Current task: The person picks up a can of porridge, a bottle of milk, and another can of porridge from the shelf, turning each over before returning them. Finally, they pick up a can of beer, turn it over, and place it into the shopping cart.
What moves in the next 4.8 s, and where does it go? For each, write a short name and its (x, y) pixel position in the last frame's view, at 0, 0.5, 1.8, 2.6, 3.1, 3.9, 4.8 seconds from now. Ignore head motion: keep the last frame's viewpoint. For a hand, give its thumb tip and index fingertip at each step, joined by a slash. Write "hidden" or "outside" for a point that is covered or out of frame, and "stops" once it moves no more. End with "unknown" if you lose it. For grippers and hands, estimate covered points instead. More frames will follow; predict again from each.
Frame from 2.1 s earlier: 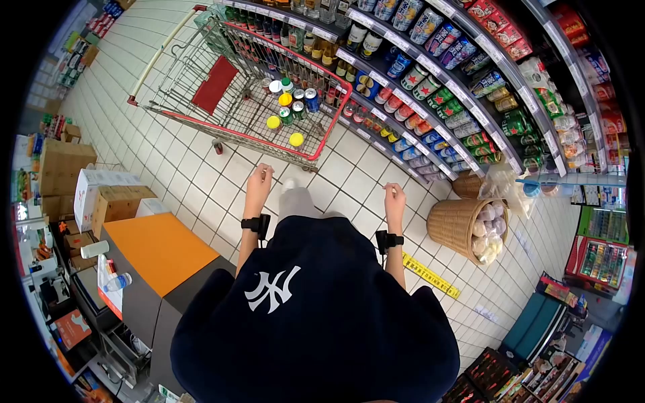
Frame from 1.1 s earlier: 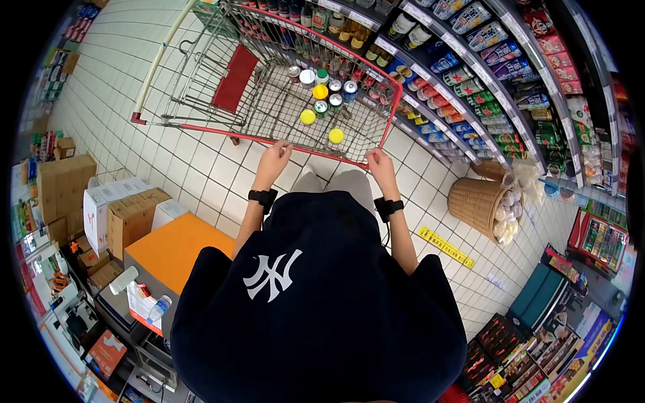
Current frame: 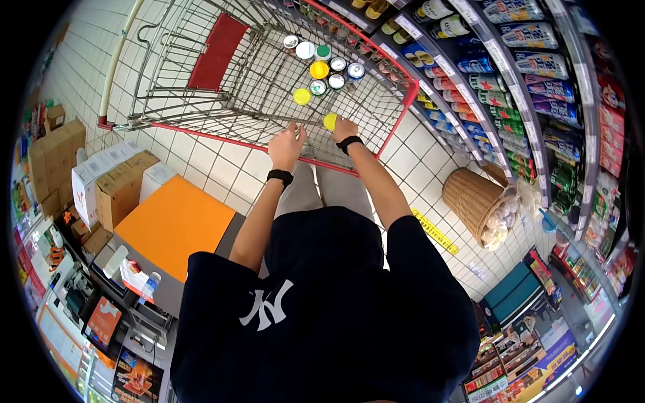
red can with yellow lid: (331, 122) (325, 125) (321, 136) (330, 248) (349, 321) (400, 325) (454, 331)
left hand: (303, 125)/(295, 126) (297, 129)/(289, 135) (316, 151)/(313, 115) (329, 247)/(345, 229) (338, 307)/(378, 335) unknown
right hand: (335, 132)/(340, 117) (326, 131)/(323, 114) (318, 145)/(319, 121) (323, 268)/(361, 217) (345, 312)/(387, 308) (385, 322)/(432, 324) (441, 332)/(468, 331)

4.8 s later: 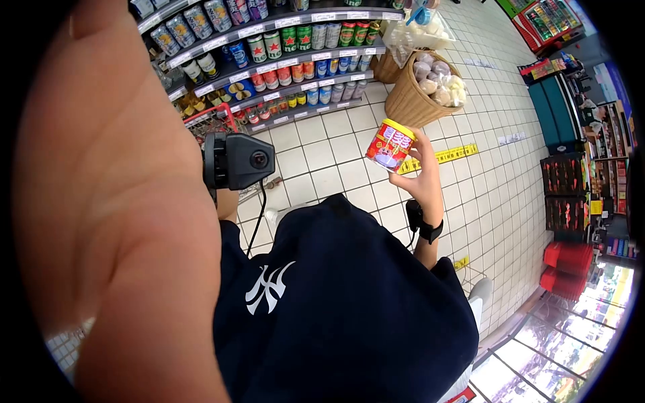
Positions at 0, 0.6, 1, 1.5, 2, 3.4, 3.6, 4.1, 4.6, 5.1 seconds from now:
red can with yellow lid: (390, 145) (421, 127) (427, 112) (403, 48) (361, 14) outside outside outside hidden hidden
right hand: (390, 167)/(407, 124) (426, 155)/(441, 99) (435, 140)/(452, 86) (418, 69)/(424, 17) (373, 27)/outside outside outside unknown

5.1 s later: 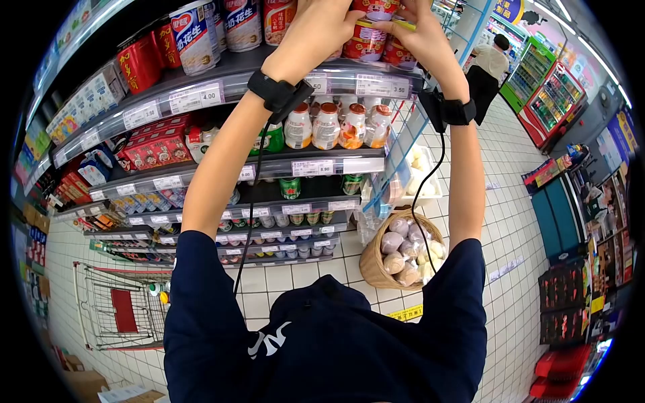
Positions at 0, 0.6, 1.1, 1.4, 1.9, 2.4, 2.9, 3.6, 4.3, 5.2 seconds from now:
left hand: (357, 9)/outside (348, 6)/outside (340, 14)/outside (302, 40)/(312, 16) (175, 204)/(176, 188) (183, 323)/(185, 318) (194, 326)/(193, 323) (173, 363)/(172, 361) (168, 389)/(167, 387) (133, 363)/(132, 362)
right hand: (382, 22)/outside (385, 7)/outside (366, 25)/outside (375, 26)/outside (390, 86)/(381, 71) (335, 152)/(336, 172) (286, 226)/(304, 235) (195, 277)/(212, 284) (173, 319)/(185, 319) (132, 299)/(140, 296)

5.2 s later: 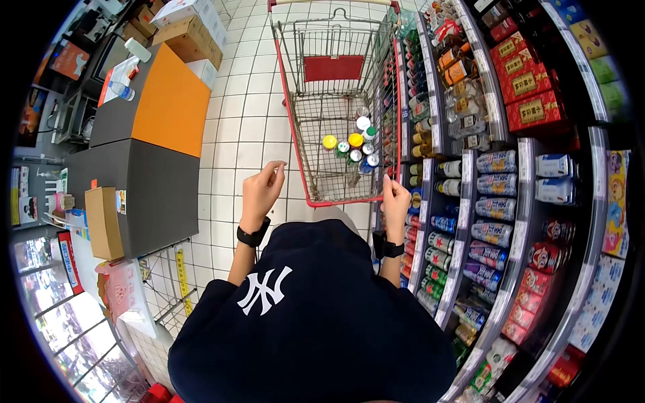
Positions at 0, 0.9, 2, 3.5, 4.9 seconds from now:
red can with yellow lid: (330, 143) (330, 143) (329, 141) (344, 109) (344, 133)
left hand: (282, 166)/(283, 163) (293, 149)/(292, 147) (302, 111)/(292, 118) (301, 110)/(294, 119) (301, 116)/(297, 121)
right hand: (386, 175)/(390, 192) (336, 156)/(342, 156) (325, 144)/(330, 132) (340, 108)/(353, 100) (355, 118)/(369, 111)

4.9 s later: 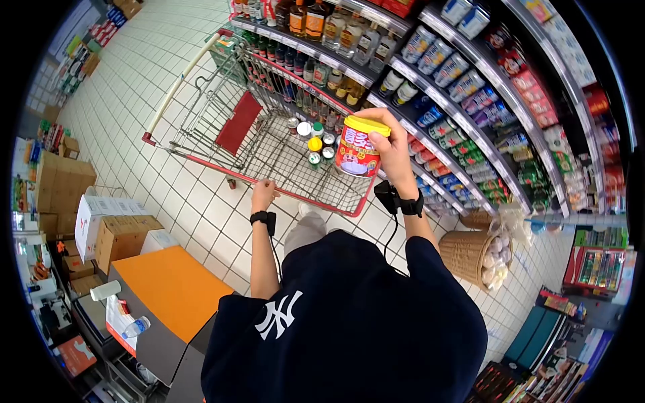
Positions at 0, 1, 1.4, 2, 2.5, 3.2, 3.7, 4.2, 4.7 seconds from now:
red can with yellow lid: (361, 146) (414, 285) (423, 295) (437, 299) (430, 297) (420, 328) (433, 330) (478, 313) (523, 310)
left hand: (274, 177)/(275, 183) (392, 296)/(426, 265) (404, 307)/(437, 282) (419, 312)/(455, 281) (405, 312)/(453, 277) (393, 330)/(446, 310) (405, 327)/(460, 311) (451, 315)/(499, 294) (502, 314)/(538, 295)
right hand: (365, 129)/(359, 114) (424, 277)/(418, 242) (445, 299)/(439, 249) (424, 309)/(477, 272) (414, 306)/(469, 273) (401, 328)/(461, 307) (413, 331)/(471, 310) (456, 318)/(504, 296) (503, 316)/(537, 297)

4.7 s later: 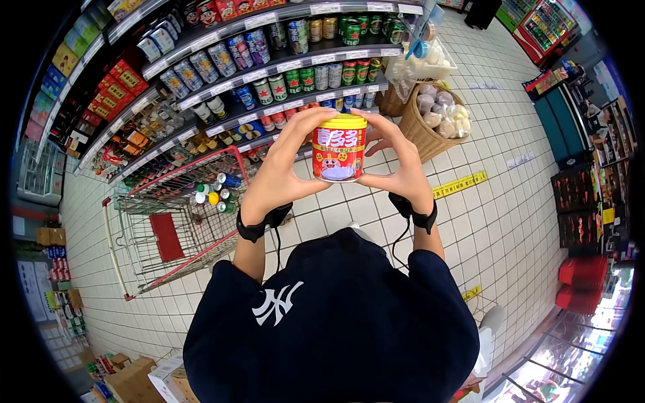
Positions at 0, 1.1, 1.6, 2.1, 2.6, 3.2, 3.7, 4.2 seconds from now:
red can with yellow lid: (339, 148) (435, 62) (416, 3) outside outside outside outside outside
left hand: (335, 177)/(334, 112) (430, 83)/(436, 35) (415, 19)/outside outside outside outside outside outside
right hand: (354, 174)/(360, 109) (438, 96)/(447, 41) (417, 26)/outside outside outside outside outside outside

